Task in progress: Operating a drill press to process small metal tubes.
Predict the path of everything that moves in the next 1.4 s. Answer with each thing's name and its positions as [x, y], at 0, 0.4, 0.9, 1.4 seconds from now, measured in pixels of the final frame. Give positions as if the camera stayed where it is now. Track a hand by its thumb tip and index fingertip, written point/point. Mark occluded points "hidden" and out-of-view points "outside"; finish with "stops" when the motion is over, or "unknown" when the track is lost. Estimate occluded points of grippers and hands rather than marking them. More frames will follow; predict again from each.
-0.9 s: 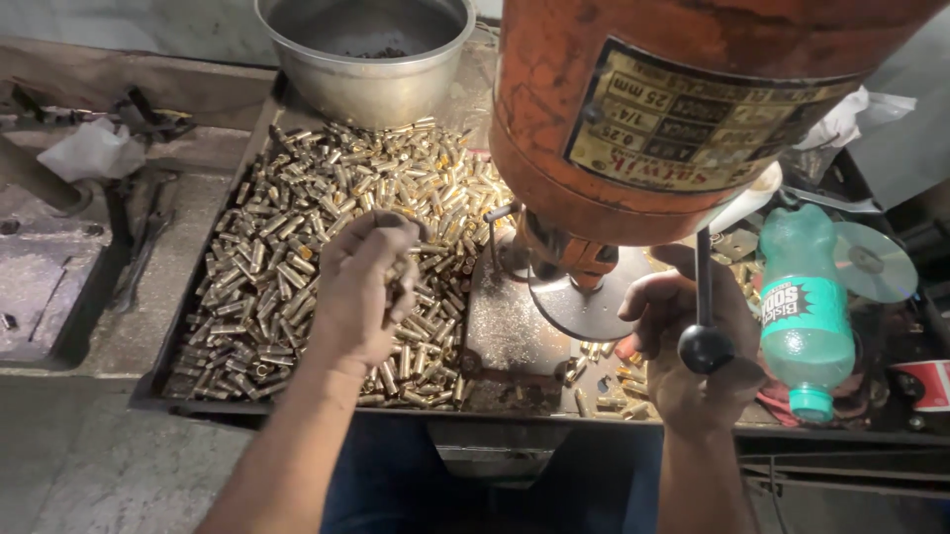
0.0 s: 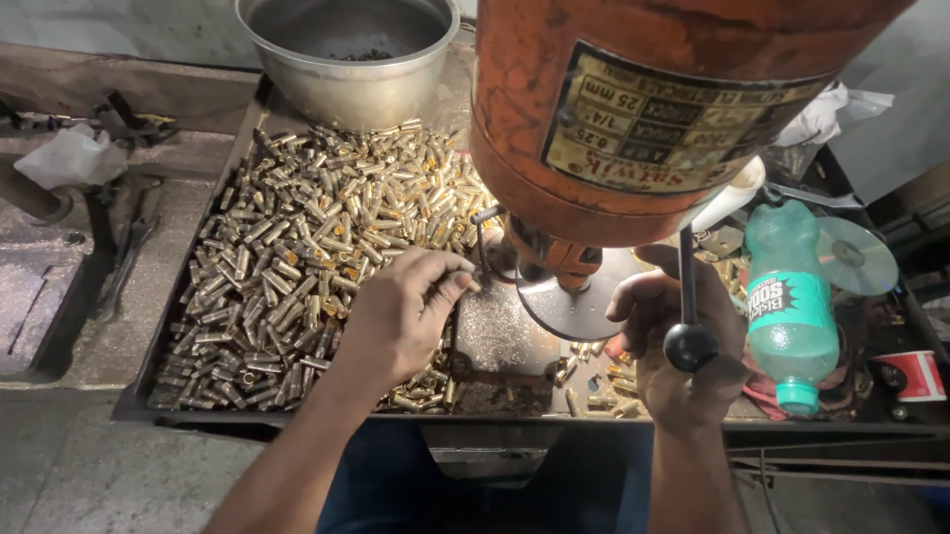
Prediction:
small brass tube: [473, 285] [517, 281] [526, 287] [527, 293]
drill press feed lever with black knob: [689, 328] [694, 327] [692, 332] [653, 315]
left hand: [464, 281]/[462, 273] [505, 293]/[509, 275] [518, 298]/[513, 277] [517, 301]/[513, 281]
right hand: [757, 385]/[651, 246] [768, 387]/[649, 247] [764, 400]/[647, 246] [655, 327]/[663, 243]

